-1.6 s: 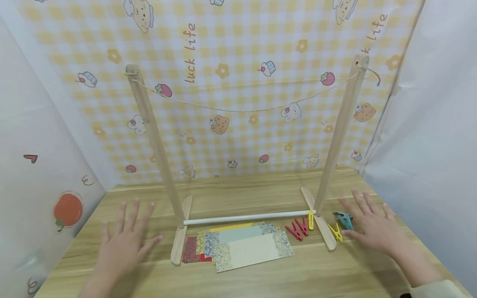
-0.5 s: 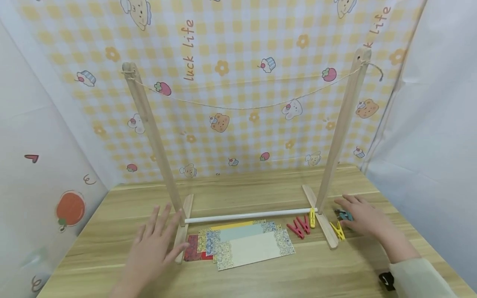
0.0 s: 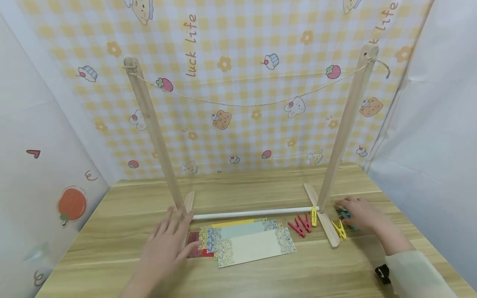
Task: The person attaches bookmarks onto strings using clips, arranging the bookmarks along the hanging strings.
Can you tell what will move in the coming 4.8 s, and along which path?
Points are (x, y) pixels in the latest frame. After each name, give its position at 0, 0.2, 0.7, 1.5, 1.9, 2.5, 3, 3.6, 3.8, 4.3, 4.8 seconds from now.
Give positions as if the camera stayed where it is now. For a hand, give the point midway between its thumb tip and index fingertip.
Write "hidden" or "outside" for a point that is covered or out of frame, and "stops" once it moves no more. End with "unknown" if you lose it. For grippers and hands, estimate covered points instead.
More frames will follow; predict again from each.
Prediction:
cream bookmark with patterned ends: (256, 247) (256, 247) (256, 247) (256, 247) (256, 246) (256, 245) (255, 245) (254, 244) (254, 244) (254, 246) (259, 237)
gray clothespin: (343, 212) (343, 212) (342, 211) (342, 211) (341, 211) (342, 208) (342, 206) (345, 202) (346, 200) (349, 195) (345, 192)
left hand: (193, 228) (201, 230) (220, 233) (240, 247) (239, 254) (239, 253) (237, 253) (237, 248) (238, 247) (240, 244) (245, 238)
right hand: (338, 215) (337, 216) (337, 218) (338, 216) (337, 215) (338, 211) (339, 207) (343, 202) (344, 198) (344, 189) (339, 186)

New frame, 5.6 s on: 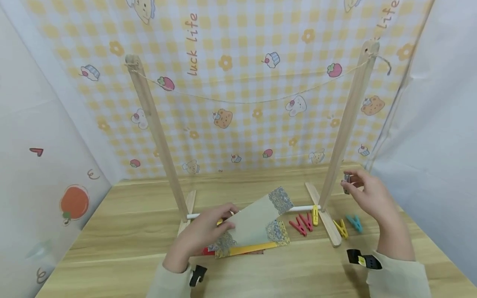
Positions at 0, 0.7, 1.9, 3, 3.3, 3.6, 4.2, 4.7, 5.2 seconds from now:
cream bookmark with patterned ends: (253, 219) (245, 203) (214, 181) (178, 154) (174, 145) (163, 137) (168, 138) stops
gray clothespin: (347, 183) (344, 183) (295, 182) (238, 138) (224, 122) (210, 102) (182, 77) (171, 72) (166, 74)
left hand: (236, 223) (224, 213) (194, 198) (162, 174) (159, 165) (153, 158) (161, 160) stops
right hand: (341, 177) (339, 178) (289, 180) (232, 137) (219, 119) (205, 99) (175, 67) (163, 60) (156, 63)

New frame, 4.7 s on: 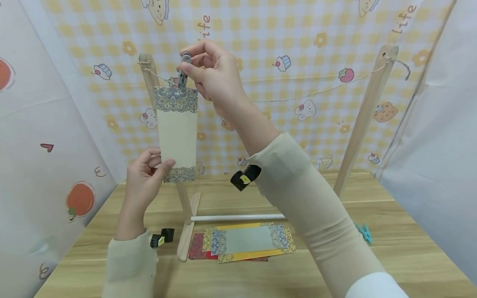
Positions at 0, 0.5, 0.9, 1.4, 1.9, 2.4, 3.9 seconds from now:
gray clothespin: (184, 70) (178, 72) (177, 80) (173, 88) (169, 89) stops
left hand: (167, 159) (169, 158) (170, 157) (169, 159) (169, 171) (181, 194) (224, 220)
right hand: (177, 59) (170, 61) (167, 70) (168, 71) (183, 71) (220, 87) (339, 183)

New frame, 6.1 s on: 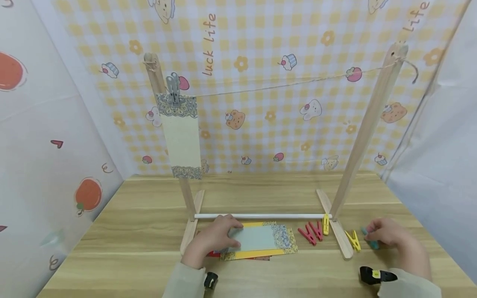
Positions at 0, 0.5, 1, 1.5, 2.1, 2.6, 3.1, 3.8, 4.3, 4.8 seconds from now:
pale blue bookmark with patterned ends: (252, 238) (252, 239) (252, 239) (251, 240) (251, 240) (252, 240) (253, 239) (254, 228) (257, 219) (251, 209)
turquoise clothespin: hidden hidden (373, 236) (369, 231) (368, 223) (368, 219) (367, 214) (365, 206) (359, 206) (355, 206)
left hand: (239, 240) (240, 241) (238, 243) (236, 244) (237, 241) (238, 239) (237, 237) (236, 228) (235, 222) (229, 213)

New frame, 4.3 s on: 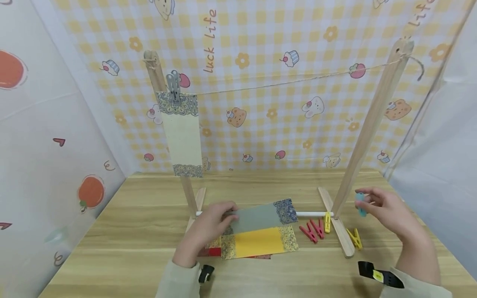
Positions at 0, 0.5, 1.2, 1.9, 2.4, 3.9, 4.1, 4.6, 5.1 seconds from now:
pale blue bookmark with patterned ends: (258, 218) (252, 207) (238, 192) (232, 177) (228, 166) (207, 145) stops
turquoise clothespin: (361, 204) (357, 205) (315, 202) (287, 170) (271, 145) (213, 91) (211, 85) (208, 82) (206, 91)
left hand: (236, 220) (231, 212) (217, 200) (210, 189) (207, 180) (194, 166) stops
right hand: (354, 197) (348, 198) (307, 196) (280, 166) (267, 141) (208, 86) (205, 80) (200, 74) (196, 82)

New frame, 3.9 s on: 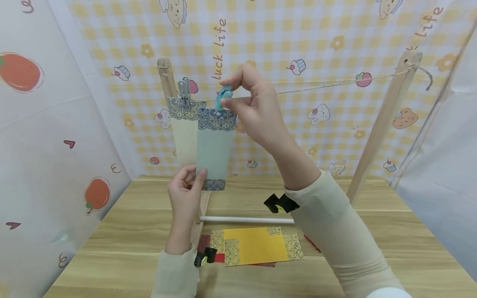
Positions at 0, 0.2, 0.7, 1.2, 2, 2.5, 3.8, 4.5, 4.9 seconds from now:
turquoise clothespin: (223, 97) (221, 91) (218, 88) (216, 96) (214, 102) stops
left hand: (201, 170) (202, 169) (202, 168) (202, 168) (205, 167) (202, 176) (188, 183) (226, 200) (238, 210)
right hand: (219, 92) (216, 86) (211, 80) (206, 88) (204, 92) (218, 83) (281, 142) (325, 188) (337, 204)

